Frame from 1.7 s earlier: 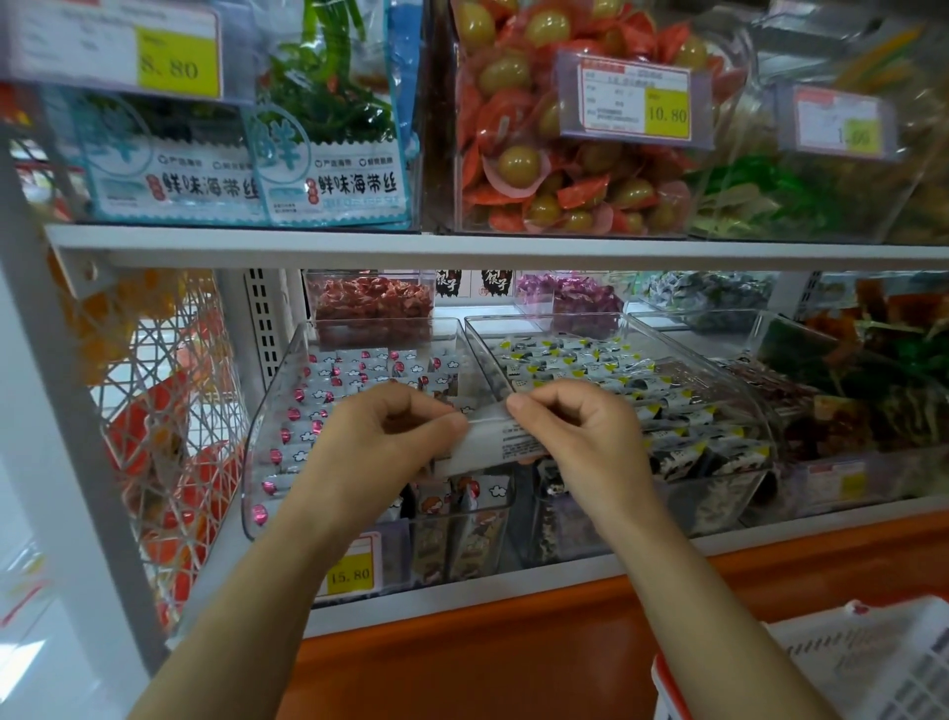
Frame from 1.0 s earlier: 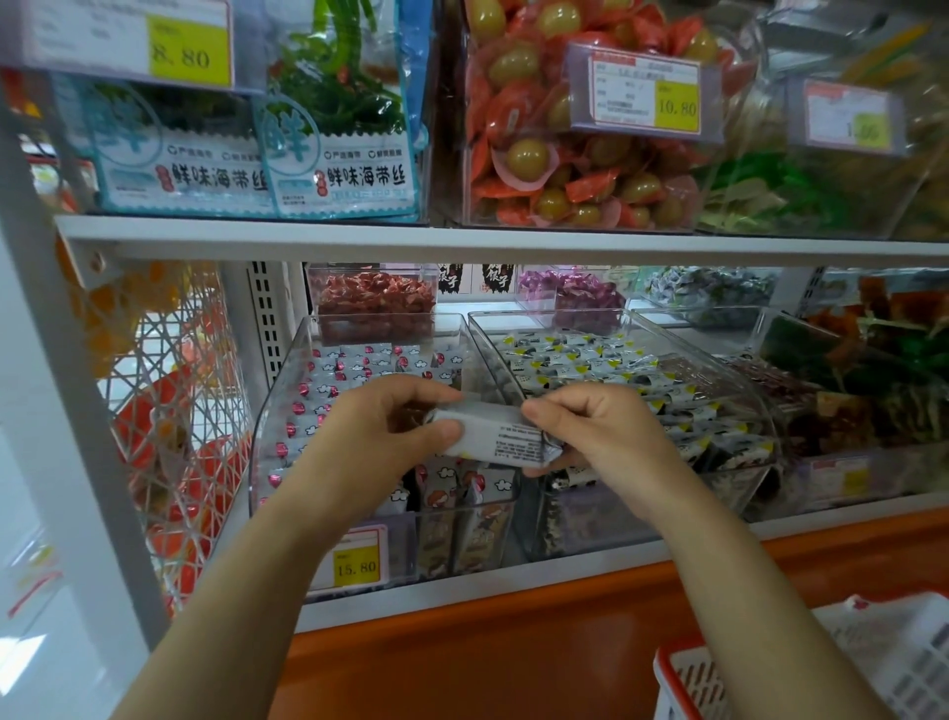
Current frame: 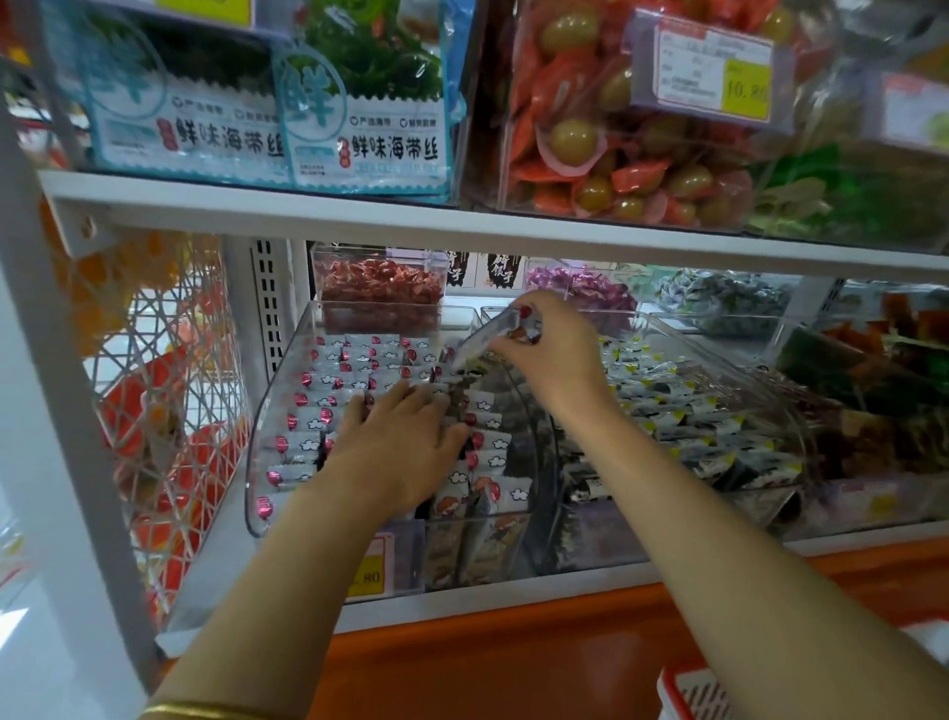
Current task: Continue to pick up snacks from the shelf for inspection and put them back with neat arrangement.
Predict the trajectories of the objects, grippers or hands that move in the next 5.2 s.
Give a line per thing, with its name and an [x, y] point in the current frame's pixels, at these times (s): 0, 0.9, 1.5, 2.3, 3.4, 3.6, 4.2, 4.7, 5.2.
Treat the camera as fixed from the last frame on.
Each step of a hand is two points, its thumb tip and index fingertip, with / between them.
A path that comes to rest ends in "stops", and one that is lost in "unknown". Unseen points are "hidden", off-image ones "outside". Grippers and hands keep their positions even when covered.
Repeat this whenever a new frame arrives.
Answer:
small white cartoon snack packet: hidden [441, 366] [451, 360] [520, 377] [513, 379] [513, 378] [505, 385] [515, 413] [520, 416]
left hand: [461, 413]/[449, 382] [442, 417]/[435, 388] [428, 410]/[424, 382] [426, 384]/[426, 349] [437, 379]/[443, 406] [440, 389]/[448, 400] [448, 384]/[449, 380] [475, 425]/[488, 374] [477, 424]/[491, 377]
right hand: [494, 334]/[508, 315] [451, 352]/[440, 352] [474, 342]/[477, 343] [576, 359]/[582, 376] [578, 375]/[572, 382] [581, 377]/[572, 378] [574, 383]/[565, 386] [559, 384]/[556, 387] [551, 396]/[545, 386]

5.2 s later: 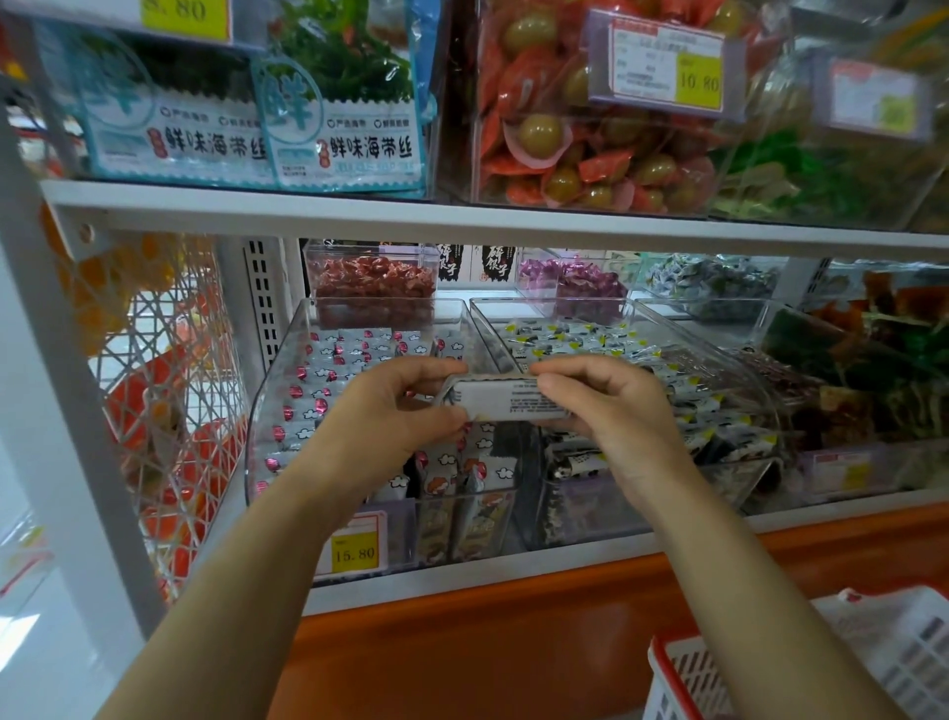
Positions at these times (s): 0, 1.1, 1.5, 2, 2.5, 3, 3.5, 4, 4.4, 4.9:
small white cartoon snack packet: [503, 398] [490, 407] [500, 403] [490, 361] [469, 325] [440, 353] hidden hidden hidden hidden
small white cartoon snack packet: hidden hidden hidden hidden hidden hidden [434, 357] [456, 326] [478, 382] [473, 368]
left hand: [462, 407]/[474, 362] [459, 407]/[473, 373] [456, 393]/[471, 366] [432, 339]/[456, 366] [463, 391]/[456, 375] [442, 395]/[436, 385] [430, 395]/[419, 397] [401, 365]/[407, 338] [430, 367]/[430, 390] [395, 345]/[404, 373]
right hand: [532, 378]/[524, 368] [523, 372]/[518, 393] [538, 373]/[532, 391] [514, 355]/[511, 328] [477, 303]/[487, 294] [466, 345]/[447, 355] [450, 335]/[439, 332] [500, 291]/[495, 293] [542, 354]/[536, 358] [540, 376]/[537, 370]

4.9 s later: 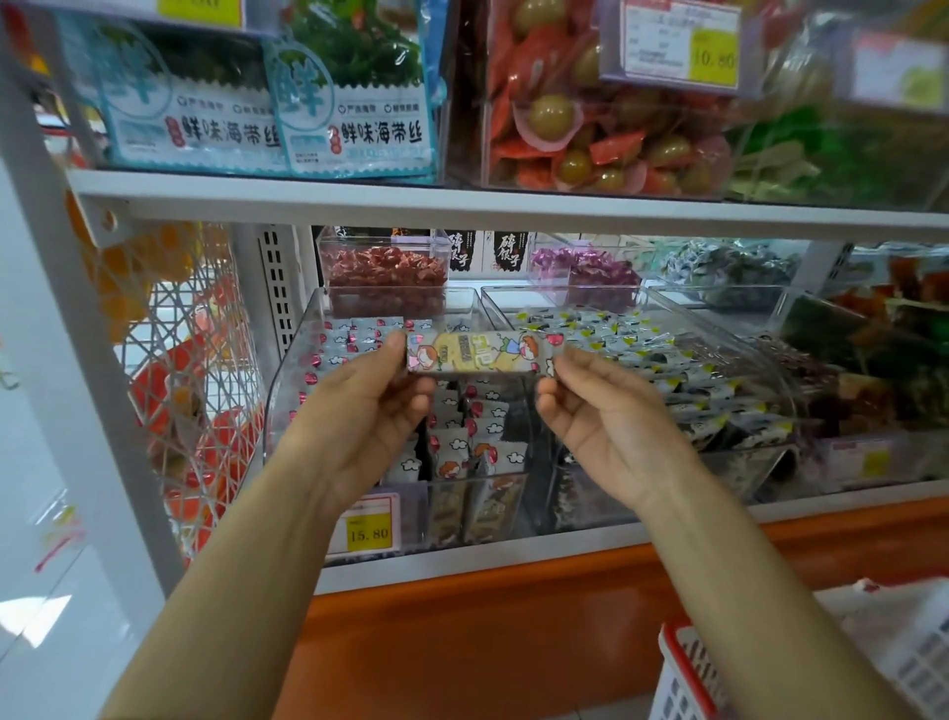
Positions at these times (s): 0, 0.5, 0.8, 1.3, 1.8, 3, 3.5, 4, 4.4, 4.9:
small white cartoon snack packet: [483, 353] [498, 352] [504, 357] [496, 371] [520, 400] [503, 409] [469, 375] [542, 323] [542, 321] [485, 306]
left hand: [406, 331]/[415, 358] [432, 369]/[439, 359] [432, 372]/[442, 365] [451, 370]/[454, 339] [490, 392]/[482, 377] [465, 393]/[475, 361] [429, 355]/[448, 370] [446, 329]/[435, 305] [472, 342]/[463, 344] [475, 359]/[477, 363]
right hand: [550, 361]/[548, 355] [563, 361]/[568, 346] [566, 365]/[571, 342] [546, 358]/[537, 337] [552, 353]/[542, 369] [541, 388]/[531, 396] [513, 378]/[497, 347] [578, 313]/[580, 305] [568, 310]/[574, 306] [489, 291]/[502, 274]

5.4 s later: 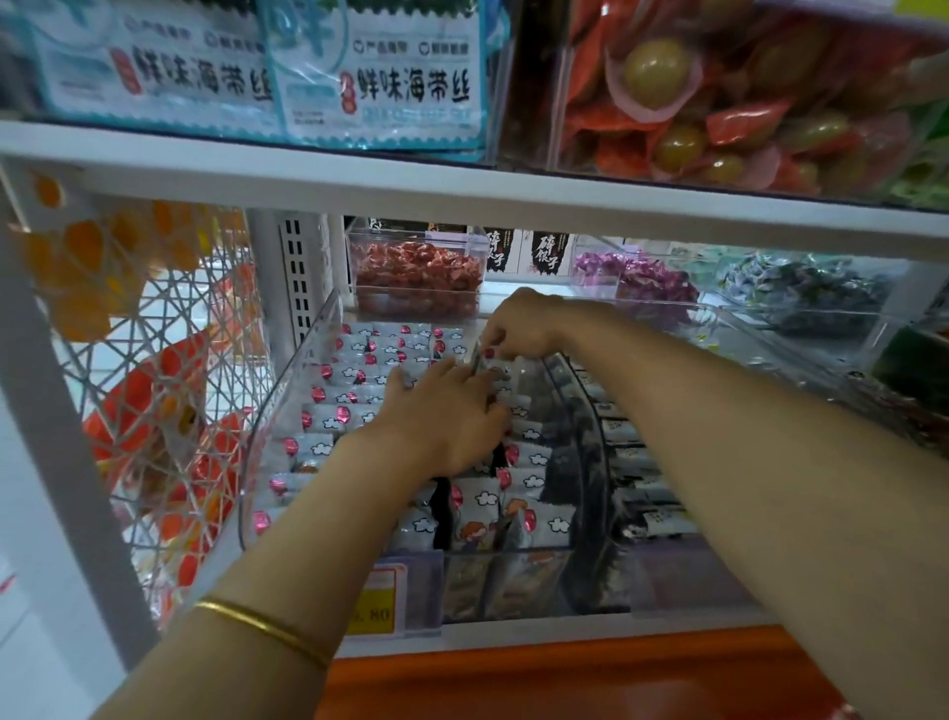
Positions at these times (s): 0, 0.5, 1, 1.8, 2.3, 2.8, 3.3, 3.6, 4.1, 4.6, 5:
small white cartoon snack packet: hidden [479, 345] [488, 328] [542, 431] [539, 408] [557, 414] [579, 439] [566, 466] [525, 491] [558, 467] [545, 427]
left hand: [499, 396]/[493, 362] [492, 392]/[473, 396] [465, 390]/[452, 388] [472, 398]/[487, 415] [443, 361]/[458, 404] [478, 389]/[491, 377] [500, 426]/[528, 362] [536, 432]/[550, 402] [487, 436]/[519, 457] [497, 447]/[533, 377] [471, 380]/[494, 391]
right hand: [498, 345]/[478, 357] [500, 314]/[487, 312] [511, 290]/[512, 281] [624, 402]/[618, 400] [632, 387]/[627, 413] [626, 391]/[623, 391] [627, 396]/[621, 406] [602, 401]/[592, 415] [591, 412]/[573, 420] [616, 421]/[603, 441] [630, 392]/[591, 399]

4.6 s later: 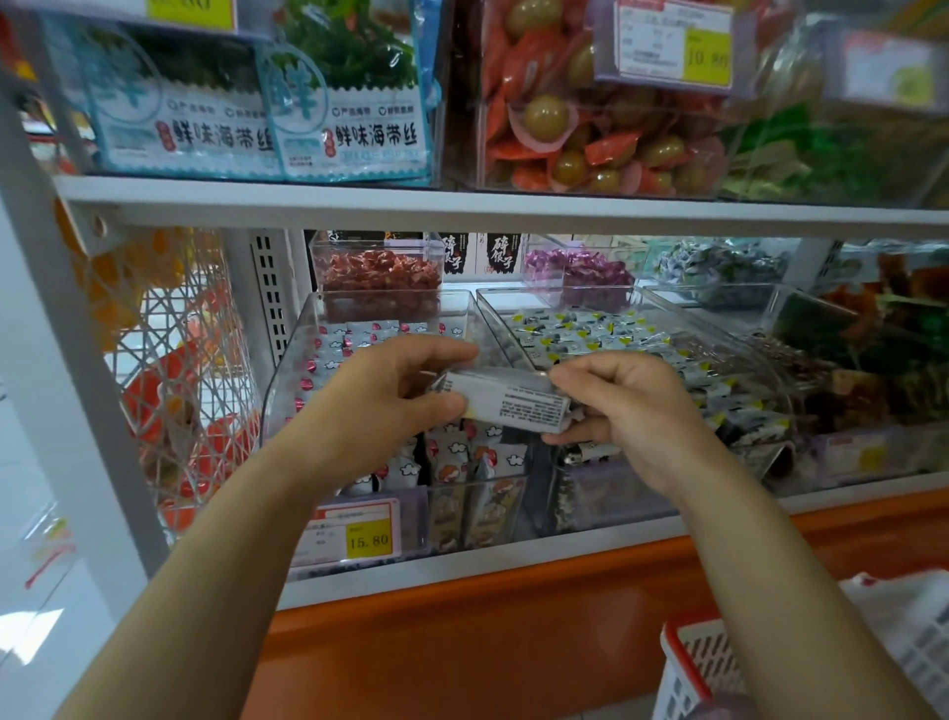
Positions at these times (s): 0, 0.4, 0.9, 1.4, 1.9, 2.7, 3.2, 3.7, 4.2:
small white cartoon snack packet: [504, 399] [493, 373] [571, 320] [573, 322] [565, 322] [505, 288] [454, 323] [449, 332] [450, 332]
left hand: [461, 396]/[484, 342] [437, 351]/[456, 358] [450, 333]/[436, 302] [461, 332]/[453, 352] [468, 343]/[457, 340] [478, 353]/[462, 380] [467, 360]/[467, 350] [463, 362]/[454, 345] [437, 357]/[429, 331]
right hand: [549, 371]/[540, 386] [555, 346]/[530, 357] [592, 314]/[598, 322] [597, 316]/[595, 323] [588, 317]/[590, 328] [515, 274]/[522, 279] [451, 316]/[450, 299] [455, 309]/[441, 313] [467, 301]/[445, 299]

